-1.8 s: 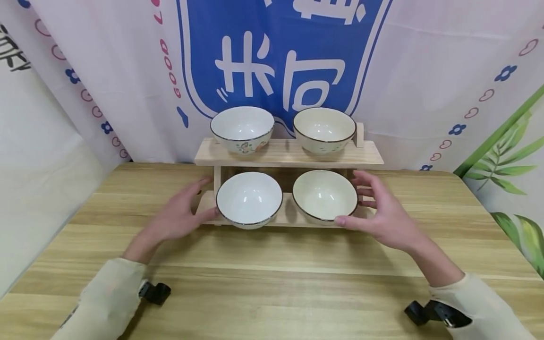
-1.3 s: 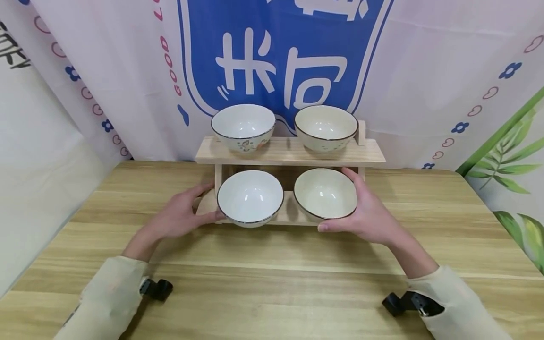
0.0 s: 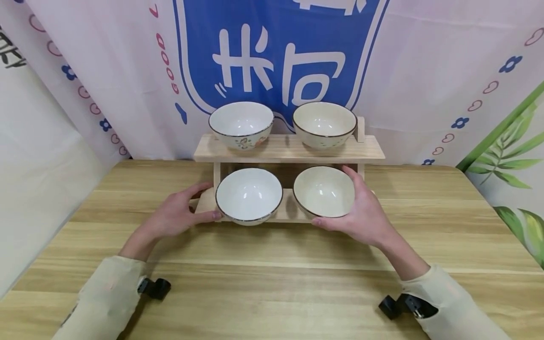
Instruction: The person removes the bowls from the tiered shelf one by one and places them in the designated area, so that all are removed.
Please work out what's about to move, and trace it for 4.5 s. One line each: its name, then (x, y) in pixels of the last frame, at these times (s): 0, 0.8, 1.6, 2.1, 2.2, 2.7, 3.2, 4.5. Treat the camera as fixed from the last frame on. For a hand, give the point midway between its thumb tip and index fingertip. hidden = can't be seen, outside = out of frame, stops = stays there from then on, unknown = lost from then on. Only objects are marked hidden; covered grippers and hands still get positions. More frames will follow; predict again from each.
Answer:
cream bowl with brown rim: (325, 193) (326, 196) (326, 200) (312, 218) (308, 223) (290, 247) (270, 265) (219, 274)
right hand: (322, 190) (324, 193) (322, 197) (308, 216) (305, 221) (288, 245) (269, 261) (218, 268)

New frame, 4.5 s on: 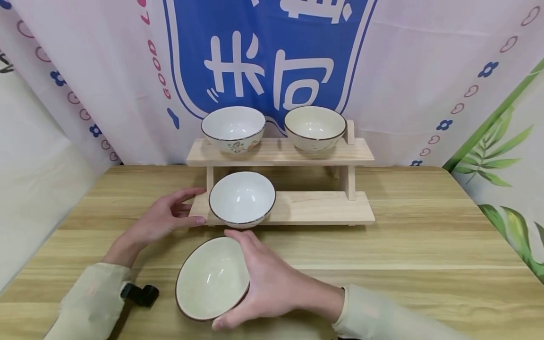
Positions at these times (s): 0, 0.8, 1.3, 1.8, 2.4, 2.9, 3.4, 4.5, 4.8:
right hand: (212, 271) (209, 266) (212, 266) (245, 257) (264, 205) (247, 197) (242, 197) (241, 194) (250, 193)

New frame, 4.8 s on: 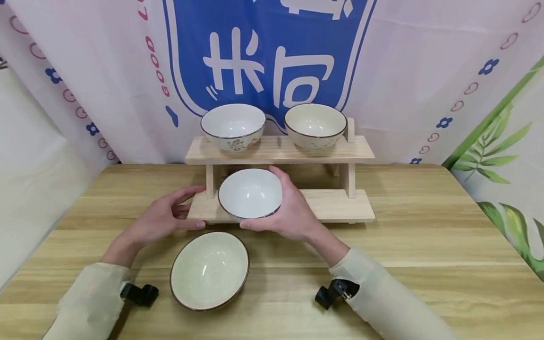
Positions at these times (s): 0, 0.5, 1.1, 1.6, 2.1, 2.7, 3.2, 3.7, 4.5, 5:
white bowl with dark rim: (250, 195) (266, 199) (275, 215) (282, 229) (283, 243) (285, 253) (286, 259) stops
right hand: (250, 192) (264, 197) (273, 212) (279, 225) (282, 240) (284, 249) (285, 253) (288, 259) stops

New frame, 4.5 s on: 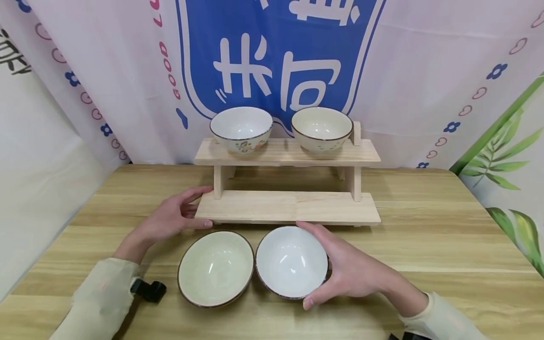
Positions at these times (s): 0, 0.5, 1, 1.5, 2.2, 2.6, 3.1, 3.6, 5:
cream bowl with brown rim: (322, 129) (322, 129) (322, 129) (322, 129) (322, 129) (322, 128) (321, 128) (321, 127) (347, 154)
right hand: (292, 258) (293, 257) (292, 254) (311, 216) (334, 137) (322, 128) (321, 122) (316, 124) (343, 152)

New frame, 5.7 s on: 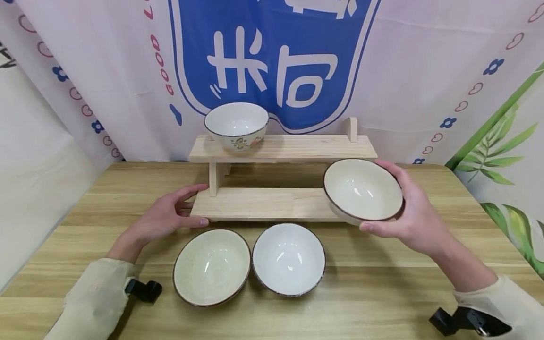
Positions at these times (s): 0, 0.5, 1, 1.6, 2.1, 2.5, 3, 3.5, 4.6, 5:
cream bowl with brown rim: (363, 192) (366, 224) (364, 246) (365, 256) (366, 263) (363, 263) (359, 265) stops
right hand: (359, 193) (363, 226) (362, 245) (365, 255) (368, 260) (367, 261) (369, 245) (348, 190) (288, 140) (270, 132)

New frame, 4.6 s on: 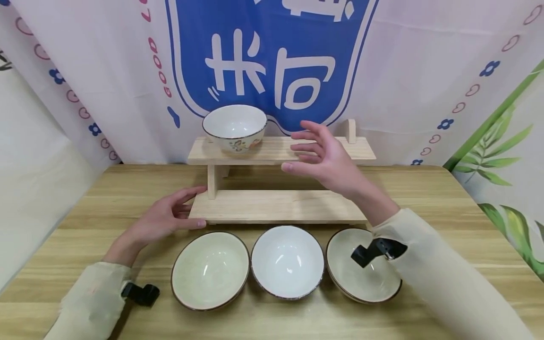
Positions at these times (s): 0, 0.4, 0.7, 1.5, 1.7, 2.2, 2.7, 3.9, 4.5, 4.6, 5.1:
white floral bowl with dark rim: (235, 127) (235, 127) (235, 127) (235, 127) (235, 127) (233, 127) (234, 126) (272, 133) (320, 151) (335, 157) (379, 183)
right hand: (286, 142) (269, 134) (259, 130) (240, 122) (239, 120) (236, 121) (234, 121) (273, 129) (319, 147) (333, 154) (377, 185)

